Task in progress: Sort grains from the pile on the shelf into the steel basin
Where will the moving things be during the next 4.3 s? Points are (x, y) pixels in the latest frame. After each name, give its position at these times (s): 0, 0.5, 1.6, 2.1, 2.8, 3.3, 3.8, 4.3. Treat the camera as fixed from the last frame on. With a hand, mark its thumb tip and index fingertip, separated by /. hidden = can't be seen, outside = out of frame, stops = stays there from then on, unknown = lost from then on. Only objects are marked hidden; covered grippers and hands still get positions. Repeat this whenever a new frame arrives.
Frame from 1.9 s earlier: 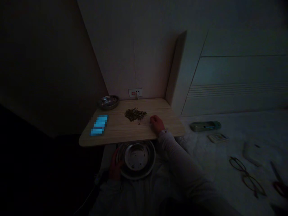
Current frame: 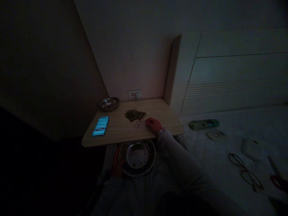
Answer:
right hand: (147, 123)/(146, 123) (147, 126)/(145, 125) (147, 129)/(146, 129) (149, 120)/(148, 120) (148, 121)/(147, 122) (147, 122)/(146, 123) (147, 125)/(146, 125) (147, 127)/(146, 127)

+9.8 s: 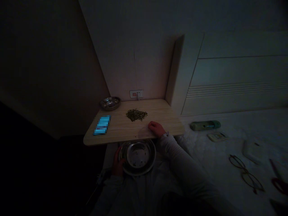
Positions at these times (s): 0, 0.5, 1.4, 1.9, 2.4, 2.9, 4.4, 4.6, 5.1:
clear plastic scraper: (144, 131) (142, 130) (141, 133) (142, 133) (144, 124) (148, 117) (145, 120) (144, 121) (144, 122)
right hand: (149, 127)/(149, 129) (149, 127)/(148, 128) (147, 129)/(146, 130) (147, 129)/(146, 130) (150, 123)/(150, 124) (153, 116)/(152, 116) (150, 119)/(149, 119) stops

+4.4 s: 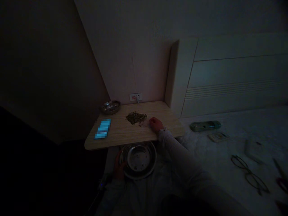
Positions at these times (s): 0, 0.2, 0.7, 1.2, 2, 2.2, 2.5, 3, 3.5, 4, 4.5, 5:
clear plastic scraper: (144, 122) (144, 124) (144, 125) (154, 127) (141, 137) (134, 136) (142, 130) (149, 125) (148, 127) (146, 133) (147, 131) (146, 125)
right hand: (150, 122)/(149, 122) (150, 122)/(149, 123) (151, 123)/(150, 123) (160, 126)/(159, 127) (147, 137)/(147, 137) (141, 135)/(140, 135) (148, 129)/(148, 129) (155, 124)/(154, 125) (154, 126)/(153, 126) (152, 131)/(152, 131) (153, 129)/(153, 130) (152, 123)/(151, 123)

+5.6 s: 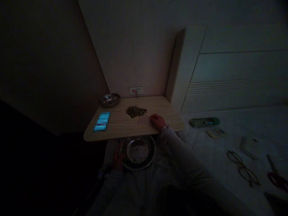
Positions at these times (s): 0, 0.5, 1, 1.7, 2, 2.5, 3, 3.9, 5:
clear plastic scraper: (144, 120) (143, 122) (137, 123) (148, 120) (146, 123) (144, 129) (142, 119) (141, 122) (143, 122)
right hand: (151, 118)/(150, 119) (150, 121)/(149, 122) (144, 123)/(143, 123) (154, 118)/(153, 119) (152, 121)/(151, 121) (150, 126)/(149, 126) (149, 117)/(148, 118) (147, 121)/(147, 121) (150, 120)/(149, 121)

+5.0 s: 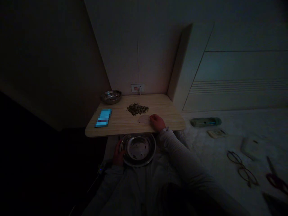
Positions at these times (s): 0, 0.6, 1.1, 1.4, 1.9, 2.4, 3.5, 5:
clear plastic scraper: (144, 119) (144, 120) (143, 121) (143, 122) (143, 124) (142, 125) stops
right hand: (151, 118)/(150, 119) (151, 119)/(149, 120) (150, 119)/(149, 120) (150, 120)/(149, 120) (150, 121)/(149, 122) (150, 122)/(149, 123) stops

